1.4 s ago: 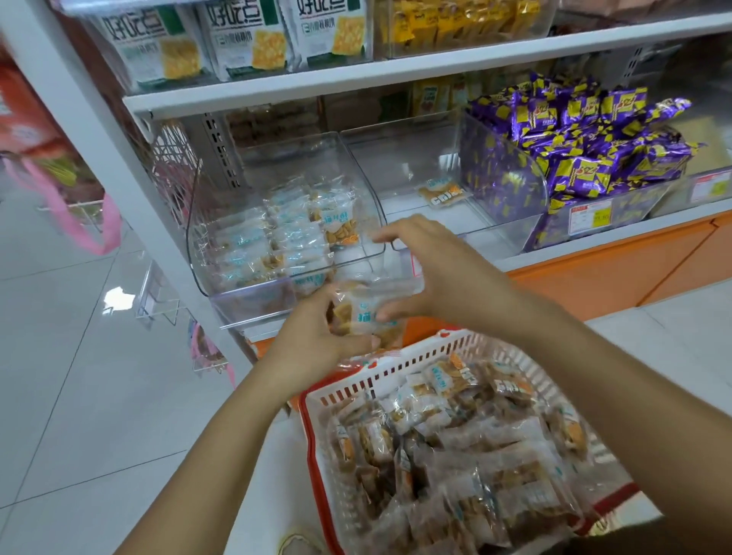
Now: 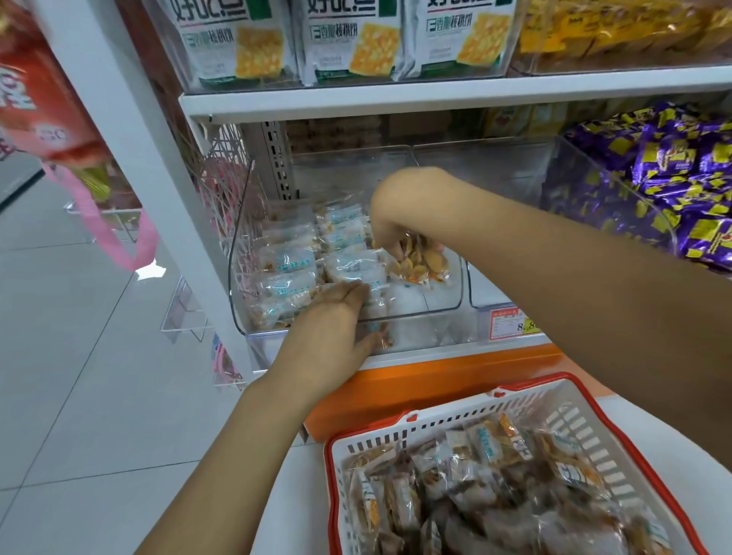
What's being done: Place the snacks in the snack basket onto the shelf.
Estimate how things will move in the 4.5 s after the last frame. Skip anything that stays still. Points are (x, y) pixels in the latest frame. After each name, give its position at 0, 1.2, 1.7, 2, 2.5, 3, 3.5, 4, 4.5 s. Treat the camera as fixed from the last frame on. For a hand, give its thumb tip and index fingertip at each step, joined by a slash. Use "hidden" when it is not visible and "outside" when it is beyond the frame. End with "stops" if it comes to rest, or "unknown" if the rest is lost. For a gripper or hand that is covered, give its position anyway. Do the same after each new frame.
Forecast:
clear snack packets with teal label: (416, 259) (404, 279) stops
clear snack packets with teal label: hidden hidden hidden hidden hidden hidden hidden (586, 478) (476, 402)
left hand: (383, 325)/(371, 272) (382, 282)/(378, 250) (393, 266)/(418, 238) (391, 263)/(411, 232) (421, 275)/(422, 242) (385, 516)/(369, 496) (372, 518)/(346, 525) (468, 527)/(445, 534) (489, 411)/(492, 403)
right hand: (391, 242)/(393, 226) (423, 246)/(426, 257) (408, 275)/(403, 272) unknown

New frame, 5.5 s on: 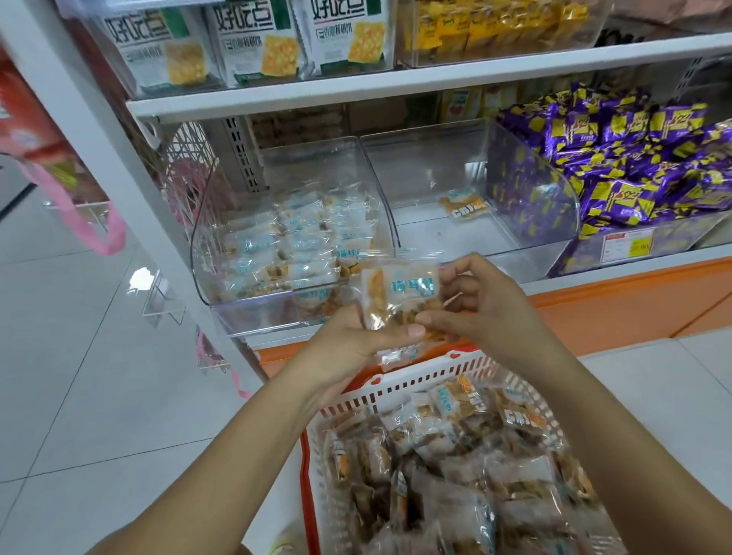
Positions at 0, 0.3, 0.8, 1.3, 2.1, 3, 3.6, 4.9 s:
clear snack packets with teal label: (400, 301) (375, 254) (346, 212) (349, 227) (359, 280) stops
clear crisp snack packet with teal label: hidden hidden hidden hidden hidden hidden (509, 427) (438, 401)
left hand: (419, 339)/(421, 304) (381, 285)/(354, 227) (356, 259)/(325, 228) (322, 265)/(316, 265) (316, 272)/(314, 260) (345, 352)/(323, 371) (317, 469)/(307, 473) (436, 403)/(447, 399)
right hand: (416, 320)/(438, 290) (391, 276)/(371, 198) (347, 226)/(338, 195) (344, 233)/(361, 212) (366, 265)/(355, 259) (385, 336)/(398, 338) (512, 505)/(486, 451) (487, 423)/(475, 379)

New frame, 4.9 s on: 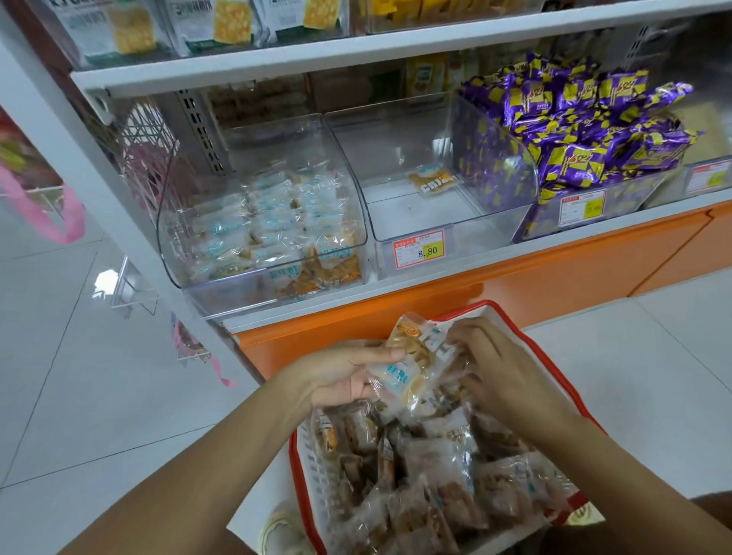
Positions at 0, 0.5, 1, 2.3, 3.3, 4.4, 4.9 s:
clear crisp snack packet with teal label: (414, 362) (391, 300) (351, 289) (321, 181) (325, 243) (326, 248) (333, 253)
clear crisp snack packet with teal label: hidden hidden (298, 307) (231, 203) (202, 186) stops
left hand: (412, 361)/(423, 359) (377, 289)/(408, 287) (358, 286)/(350, 259) (244, 217)/(214, 187) (310, 219)/(307, 215) (310, 240)/(309, 231) (306, 254)/(313, 246)
right hand: (461, 379)/(447, 339) (431, 316)/(417, 316) (357, 312)/(324, 222) (320, 177)/(312, 156) (320, 247)/(322, 236) (329, 246)/(335, 220) (341, 240)/(340, 230)

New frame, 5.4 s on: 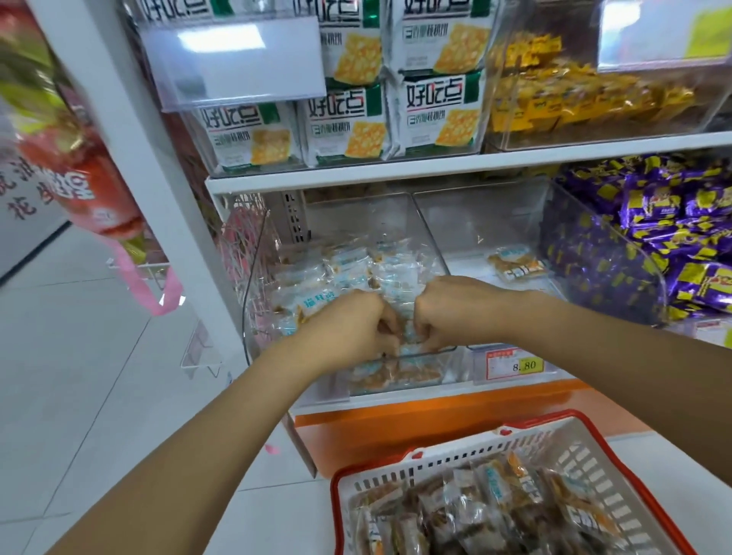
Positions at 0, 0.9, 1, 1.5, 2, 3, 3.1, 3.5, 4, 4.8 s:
clear crisp snack packet with teal label: (416, 343) (415, 361) stops
clear crisp snack packet with teal label: (317, 304) (348, 313) (351, 305) (325, 224) (294, 212) (297, 233) stops
clear crisp snack packets with teal label: hidden hidden hidden hidden hidden hidden hidden hidden outside (399, 429)
left hand: (394, 339)/(399, 332) (351, 316)/(336, 275) (351, 305)/(340, 269) (307, 332)/(299, 308) (310, 334)/(301, 317) (379, 526)/(369, 535) outside outside outside (388, 422)/(399, 424)
right hand: (428, 336)/(439, 335) (375, 324)/(376, 294) (367, 331)/(371, 311) (327, 238)/(338, 240) (299, 217)/(305, 219) (399, 450)/(406, 449) outside/(443, 511) outside outside (389, 453)/(389, 411)

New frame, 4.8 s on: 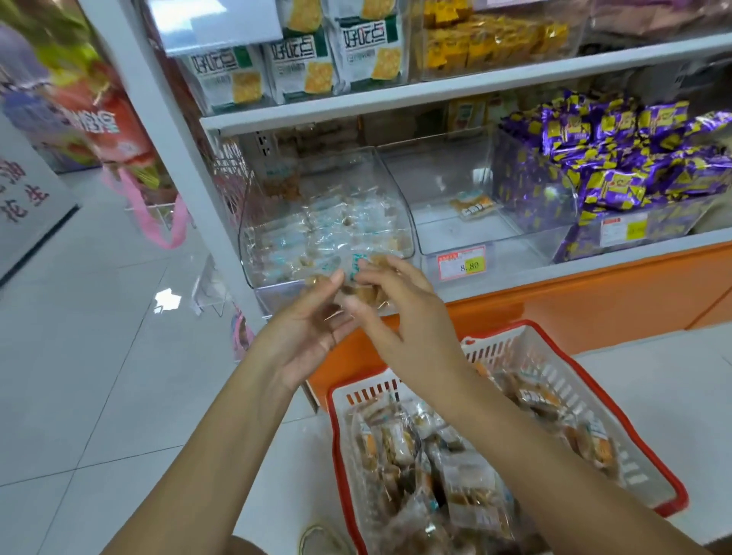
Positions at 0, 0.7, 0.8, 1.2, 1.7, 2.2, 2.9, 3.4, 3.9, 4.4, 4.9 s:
clear crisp snack packets with teal label: (357, 280) (346, 262) (335, 256) (311, 232) (279, 166) (273, 173) stops
clear crisp snack packets with teal and orange print: hidden hidden hidden hidden hidden hidden hidden hidden hidden (457, 482) (392, 356)
left hand: (347, 272)/(359, 283) (320, 244)/(340, 252) (335, 251)/(340, 253) (298, 213)/(289, 208) (287, 252)/(290, 245) (287, 255)/(292, 248) (276, 258)/(280, 245) (303, 301)/(296, 324) (357, 484)/(346, 492) (365, 484)/(352, 490) (401, 364)/(399, 344)
right hand: (351, 297)/(351, 276) (343, 256)/(359, 255) (332, 247)/(347, 246) (308, 234)/(301, 221) (265, 171)/(276, 169) (265, 190)/(277, 183) (260, 185)/(290, 174) (293, 214)/(317, 218) (457, 507)/(452, 439) (461, 516)/(464, 476) (397, 405)/(394, 365)

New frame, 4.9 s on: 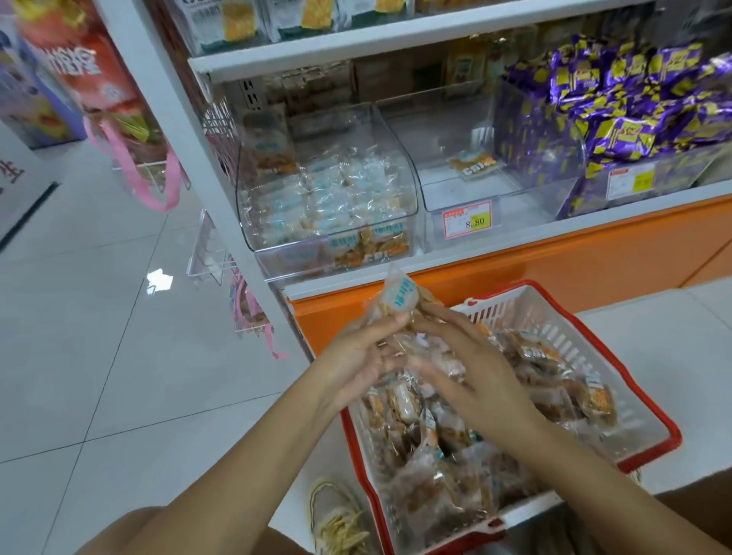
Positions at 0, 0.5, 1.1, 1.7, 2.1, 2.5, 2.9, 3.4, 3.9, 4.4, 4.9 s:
clear crisp snack packets with teal and orange print: (403, 311) (385, 266) (306, 190) (281, 151) (268, 137) (263, 141) (265, 146) (265, 142) (265, 144) (269, 152) (269, 152)
left hand: (414, 317)/(407, 302) (366, 279)/(370, 261) (317, 189)/(319, 188) (280, 182)/(260, 161) (287, 188)/(264, 153) (285, 186)/(256, 150) (282, 172)/(257, 140) (289, 158)/(263, 137) (295, 169)/(271, 149) (365, 291)/(354, 315) (381, 451)/(373, 441)
right hand: (412, 356)/(406, 320) (388, 243)/(389, 213) (282, 158)/(299, 134) (281, 165)/(286, 151) (268, 160)/(291, 149) (276, 163)/(279, 171) (265, 166)/(272, 161) (279, 167)/(272, 153) (283, 159)/(294, 148) (394, 286)/(406, 292) (526, 484)/(513, 455)

